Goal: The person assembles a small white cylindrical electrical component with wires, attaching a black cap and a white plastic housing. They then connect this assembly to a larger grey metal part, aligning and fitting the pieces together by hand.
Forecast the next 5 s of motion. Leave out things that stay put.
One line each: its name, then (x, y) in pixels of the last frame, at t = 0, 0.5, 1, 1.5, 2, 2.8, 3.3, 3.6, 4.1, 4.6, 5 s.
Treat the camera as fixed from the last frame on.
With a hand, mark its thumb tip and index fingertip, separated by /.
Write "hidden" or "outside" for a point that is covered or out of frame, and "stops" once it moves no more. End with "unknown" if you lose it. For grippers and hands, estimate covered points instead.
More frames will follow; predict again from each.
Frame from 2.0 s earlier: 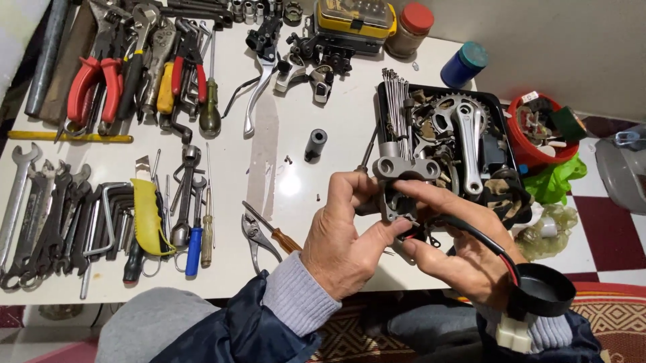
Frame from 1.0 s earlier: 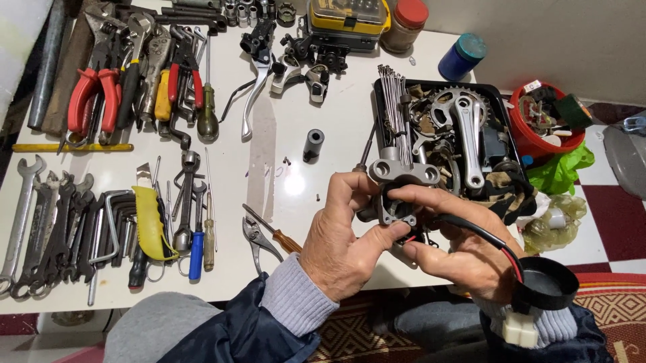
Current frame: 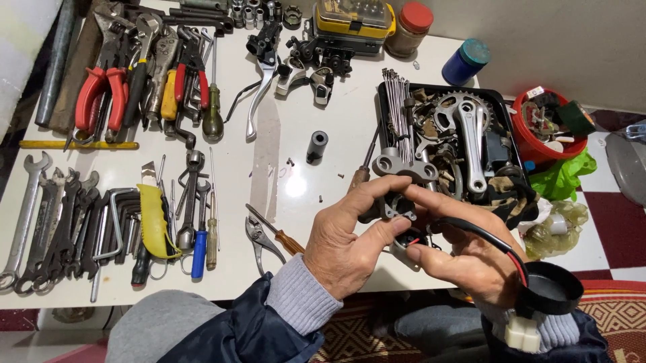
grey metal ignition lock housing: (402, 194) (400, 192) (399, 193) (399, 191) (397, 191) (380, 188) (380, 191) stops
white cylindrical switch with wires, black cap and plug: (409, 245) (408, 249) (410, 248) (440, 231) (446, 199) (424, 190) (411, 190) (408, 190) (401, 195) (400, 199) (403, 200)
left hand: (400, 228)/(406, 183) (401, 228)/(406, 179) (400, 227)/(406, 181) (399, 227)/(406, 192) (398, 228)/(406, 184) (391, 223)/(360, 189) (382, 226)/(357, 192) (382, 224)/(360, 192) (378, 225)/(357, 193) (382, 230)/(362, 191) (382, 229)/(362, 192)
right hand: (421, 259)/(408, 196) (418, 261)/(406, 190) (421, 259)/(409, 192) (469, 235)/(448, 191) (483, 195)/(465, 187) (436, 203)/(451, 190) (419, 202)/(437, 176) (415, 202)/(430, 177) (409, 213)/(416, 179) (409, 219)/(415, 188) (413, 217)/(419, 182)

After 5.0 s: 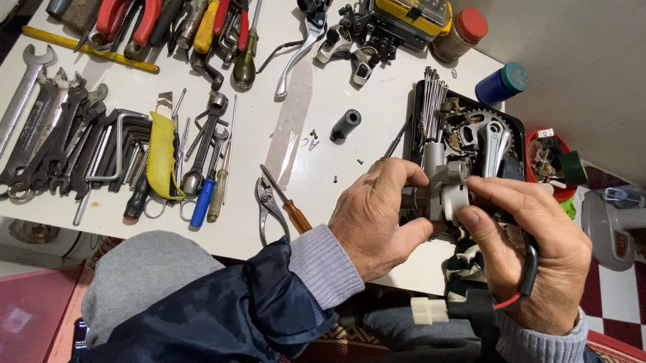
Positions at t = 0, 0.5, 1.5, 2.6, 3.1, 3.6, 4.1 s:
grey metal ignition lock housing: (436, 188) (433, 192) (428, 196) (423, 198) (430, 192) stops
left hand: (422, 223)/(417, 180) (440, 231)/(419, 183) (437, 234)/(425, 173) (449, 241)/(432, 184) (449, 235)/(437, 180) (452, 238)/(439, 180) (452, 240)/(440, 181)
right hand: (460, 218)/(478, 186) (459, 229)/(473, 197) (458, 223)/(470, 193) (452, 223)/(466, 194) (458, 225)/(480, 188) (466, 228)/(485, 189) (470, 230)/(493, 191)

